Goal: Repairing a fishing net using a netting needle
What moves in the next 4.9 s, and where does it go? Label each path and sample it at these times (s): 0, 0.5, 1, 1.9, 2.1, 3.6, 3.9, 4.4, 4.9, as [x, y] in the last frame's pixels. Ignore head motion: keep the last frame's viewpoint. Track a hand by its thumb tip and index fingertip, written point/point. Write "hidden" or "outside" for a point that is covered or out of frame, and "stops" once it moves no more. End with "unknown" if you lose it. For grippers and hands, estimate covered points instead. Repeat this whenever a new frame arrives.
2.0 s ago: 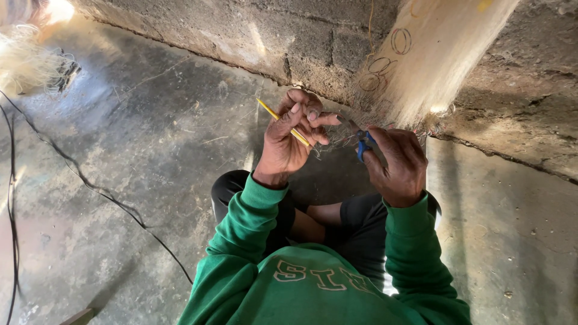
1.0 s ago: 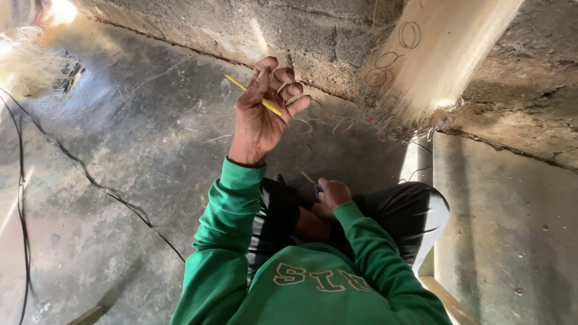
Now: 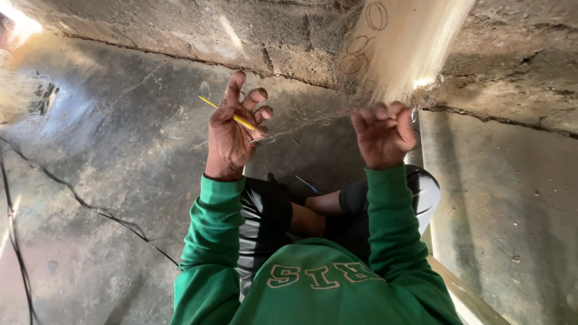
yellow netting needle: [231, 116] [249, 138] [278, 188] [306, 211] [303, 215] [332, 174] stops
white fishing net: [406, 59] [403, 66] [390, 68] [389, 87] [393, 88] [388, 92] [381, 97] [381, 100] [379, 102]
metal ring with red tie: [413, 115] [438, 155] [263, 161] [306, 181] [313, 176] [328, 186] [326, 190] [321, 197] [311, 191]
left hand: [234, 102]/[244, 76] [253, 118]/[269, 110] [296, 165]/[306, 150] [329, 182]/[327, 157] [322, 188]/[329, 175] [304, 157]/[317, 165] [296, 166]/[307, 170] [304, 174]/[309, 182] [291, 169]/[296, 176]
right hand: [408, 115]/[398, 105] [436, 165]/[428, 162] [441, 158]/[431, 157] [362, 167]/[351, 173] [365, 165]/[354, 173] [371, 166]/[365, 168] [364, 173]/[359, 176] [358, 186]/[363, 188] [360, 193]/[371, 189]

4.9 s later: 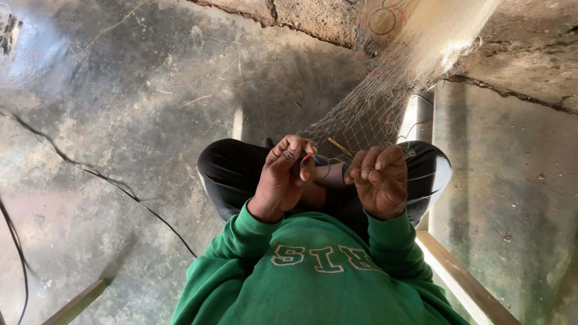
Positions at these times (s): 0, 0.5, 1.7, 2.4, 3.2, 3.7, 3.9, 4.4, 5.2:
white fishing net: [408, 68] [407, 68] [402, 71] [398, 72] [398, 73] [395, 74] [396, 73] [398, 69] [401, 69]
metal ring with red tie: [316, 167] [325, 157] [330, 154] [321, 164] [331, 154] [325, 152] [327, 152] [331, 151] [333, 164]
left hand: [295, 140]/[300, 149] [297, 146]/[306, 151] [295, 140]/[303, 146] [288, 140]/[299, 147] [293, 147]/[301, 153] [300, 154]/[308, 154] [295, 145]/[305, 147] [287, 150]/[299, 158] [298, 142]/[310, 150]
right hand: [371, 172]/[383, 169] [388, 172]/[396, 171] [360, 156]/[333, 142] [359, 163]/[342, 133] [345, 157]/[341, 153] [337, 159]/[335, 148] [351, 152]/[345, 137] [347, 151]/[349, 139] [347, 154]/[353, 139]

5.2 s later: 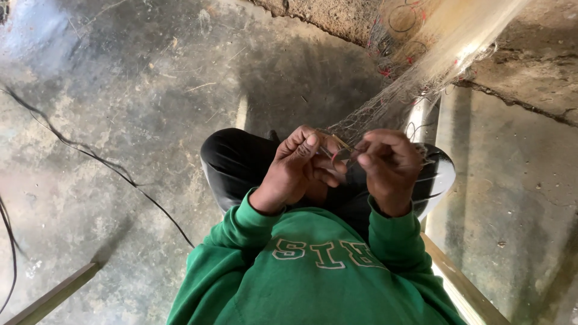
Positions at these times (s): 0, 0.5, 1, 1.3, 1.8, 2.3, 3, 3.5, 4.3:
metal ring with red tie: [346, 161] [337, 162] [327, 164] [326, 174] [327, 174] [329, 176] [327, 172] [328, 180] [327, 171]
left hand: [313, 136]/[324, 145] [299, 131]/[313, 137] [299, 137]/[305, 142] [305, 139]/[313, 149] [310, 147]/[314, 154] [309, 146]/[314, 154] [312, 149]/[316, 153] [313, 150]/[315, 145] [318, 136]/[323, 143]
right hand: [360, 152]/[367, 136] [351, 158]/[346, 154] [385, 152]/[375, 157] [386, 153]/[378, 161] [355, 163]/[359, 157] [349, 164]/[340, 169] [343, 179]/[338, 185] [355, 177]/[355, 180] [373, 179]/[373, 157]

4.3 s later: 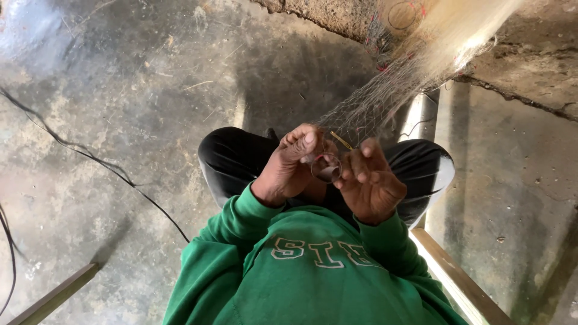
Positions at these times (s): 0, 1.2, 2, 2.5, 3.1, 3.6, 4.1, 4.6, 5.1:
white fishing net: [421, 65] [417, 63] [411, 67] [407, 67] stops
metal ring with red tie: [326, 168] [334, 154] [342, 160] [338, 152] [338, 154] [333, 150] [327, 151] [321, 152] [324, 157]
left hand: [316, 132]/[321, 139] [297, 148]/[310, 145] [301, 146]/[310, 147] [294, 137]/[303, 141] [288, 137]/[298, 138] [282, 132]/[292, 136] [292, 132]/[301, 133] [297, 135]/[305, 139] [298, 135]/[307, 136]
right hand: [372, 176]/[372, 154] [367, 161]/[363, 166] [378, 161]/[371, 173] [356, 164]/[343, 158] [351, 158]/[352, 162] [355, 160]/[354, 166] [356, 153]/[355, 157] [339, 161]/[338, 148] [345, 158]/[338, 159]

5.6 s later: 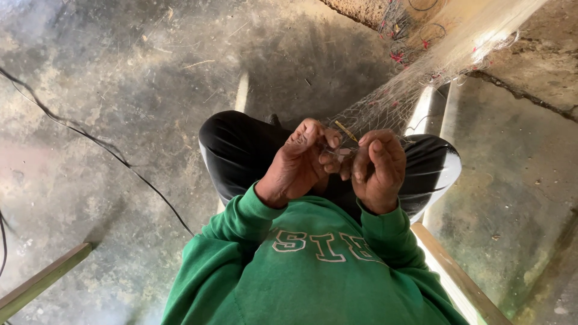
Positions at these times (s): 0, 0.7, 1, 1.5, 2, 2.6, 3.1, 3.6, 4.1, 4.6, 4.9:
white fishing net: [432, 61] [435, 61] [433, 60] [432, 58] [427, 55] [436, 49] [431, 52] [428, 51] [431, 50] [436, 47] [436, 48]
left hand: [312, 127]/[321, 132] [298, 127]/[308, 128] [291, 131]/[301, 132] [284, 128]/[293, 129] [284, 128]/[293, 128] [280, 129]/[290, 124] [285, 136]/[297, 134] [280, 128]/[292, 126] [280, 128]/[292, 127] [277, 132]/[288, 130] [272, 134]/[282, 130]
right hand: [376, 142]/[362, 145] [377, 148]/[368, 148] [375, 159]/[362, 153] unknown

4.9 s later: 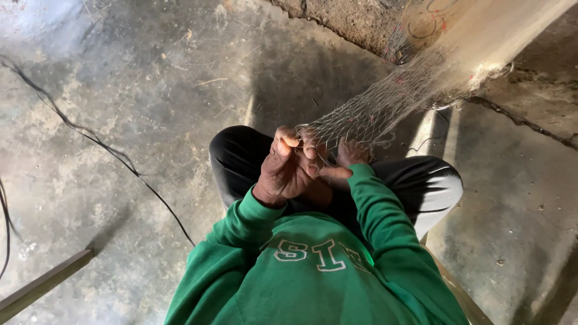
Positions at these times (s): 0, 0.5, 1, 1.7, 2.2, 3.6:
left hand: [284, 146]/[294, 142] [282, 142]/[292, 139] [285, 146]/[297, 143] [280, 149]/[291, 146] [271, 155]/[285, 153] [270, 157]/[283, 152]
right hand: [331, 159]/[344, 132] [335, 148]/[343, 129] [312, 153]/[318, 153] [328, 166]/[331, 157] [343, 180]/[346, 175] [352, 239]/[336, 227]

